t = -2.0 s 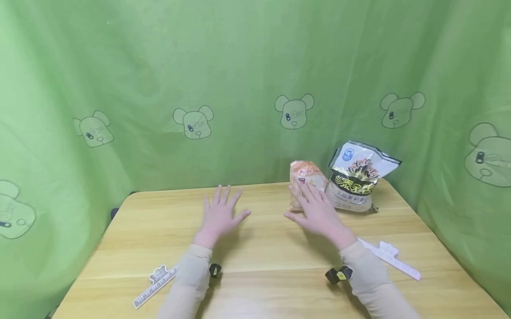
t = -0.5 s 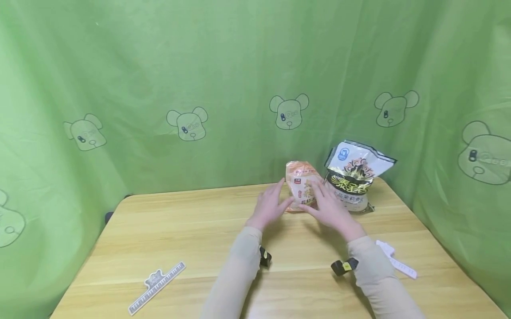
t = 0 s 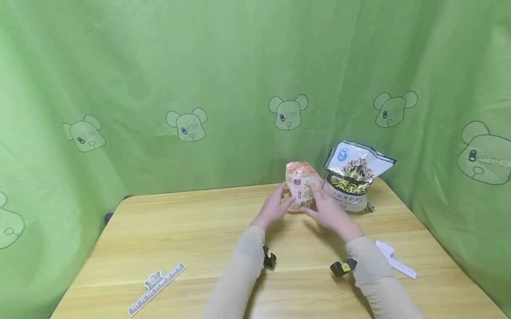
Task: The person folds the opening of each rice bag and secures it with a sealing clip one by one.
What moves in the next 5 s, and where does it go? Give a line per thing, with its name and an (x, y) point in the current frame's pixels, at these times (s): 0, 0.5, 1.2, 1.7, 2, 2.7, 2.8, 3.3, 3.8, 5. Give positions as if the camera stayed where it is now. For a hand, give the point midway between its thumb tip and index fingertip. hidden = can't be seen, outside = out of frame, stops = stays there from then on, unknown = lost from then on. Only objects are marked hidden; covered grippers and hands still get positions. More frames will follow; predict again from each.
small orange and white rice bag: (303, 186) (303, 187) (289, 189) (287, 189) (285, 189) (271, 195) (269, 196) (260, 201) (251, 209) (236, 222)
left hand: (303, 187) (303, 188) (290, 190) (287, 191) (285, 192) (272, 197) (270, 199) (261, 205) (251, 212) (233, 226)
right hand: (317, 195) (316, 197) (304, 201) (313, 192) (312, 194) (300, 200) (298, 201) (290, 207) (281, 215) (268, 228)

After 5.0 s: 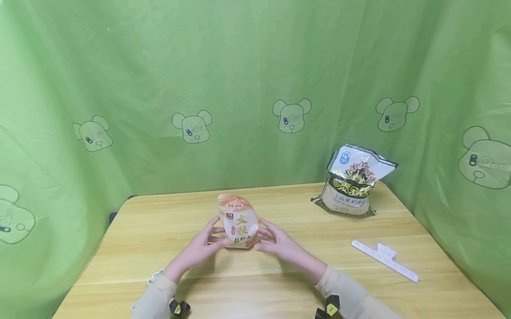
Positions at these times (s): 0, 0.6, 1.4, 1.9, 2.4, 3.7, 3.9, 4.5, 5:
left hand: (236, 226) (227, 209) (244, 192) (254, 196) (254, 199) stops
right hand: (271, 229) (276, 223) (273, 205) (274, 205) (271, 210) (265, 216) (264, 215) (255, 208) (256, 209)

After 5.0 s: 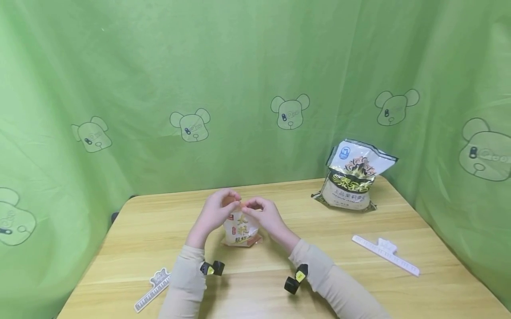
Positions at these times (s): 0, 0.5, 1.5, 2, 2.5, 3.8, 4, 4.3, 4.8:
purple sealing clip: (386, 253) (386, 253) (386, 253) (386, 253) (386, 253) (380, 249) (381, 249) (380, 248) (375, 245)
right hand: (256, 206) (264, 213) (276, 220) (299, 220) (331, 221) (388, 241) (390, 242) (389, 242) (383, 236)

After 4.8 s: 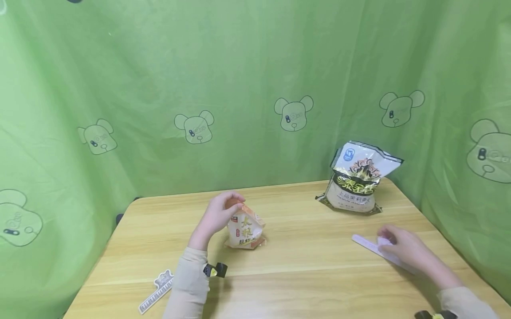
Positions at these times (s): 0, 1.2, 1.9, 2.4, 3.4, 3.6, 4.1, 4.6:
purple sealing clip: (381, 248) (333, 227) (306, 222) (292, 224) (277, 227) (272, 226) (267, 223) (265, 222)
right hand: (388, 239) (342, 221) (317, 219) (305, 220) (293, 222) (289, 221) (284, 218) (282, 217)

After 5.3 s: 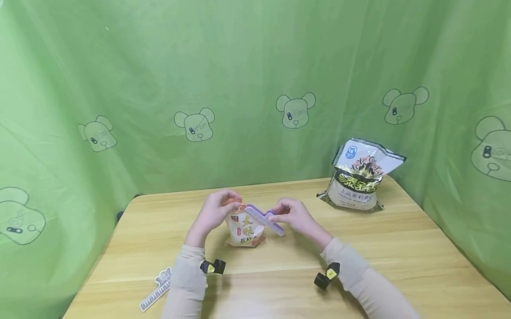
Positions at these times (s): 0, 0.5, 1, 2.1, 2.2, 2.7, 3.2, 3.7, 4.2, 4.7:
purple sealing clip: (265, 219) (261, 216) (260, 215) (255, 214) (255, 214) (249, 211) (245, 210) stops
left hand: (253, 202) (253, 201) (251, 200) (235, 198) (236, 198) (237, 198) (236, 198) (236, 198) (235, 194) (241, 188)
right hand: (283, 215) (280, 212) (278, 211) (275, 209) (274, 208) (269, 205) (266, 203) (264, 201) (266, 200) (277, 198)

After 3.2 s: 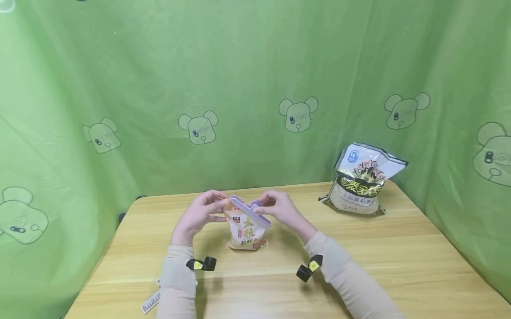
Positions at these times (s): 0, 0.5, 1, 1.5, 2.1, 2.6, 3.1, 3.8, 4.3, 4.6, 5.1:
left hand: (239, 200) (239, 201) (238, 197) (244, 190) (261, 180) (277, 176) (297, 176) (324, 174) (338, 172) (345, 173) (350, 174)
right hand: (268, 205) (266, 204) (268, 203) (279, 201) (310, 196) (338, 192) (361, 186) (386, 181) (392, 181) stops

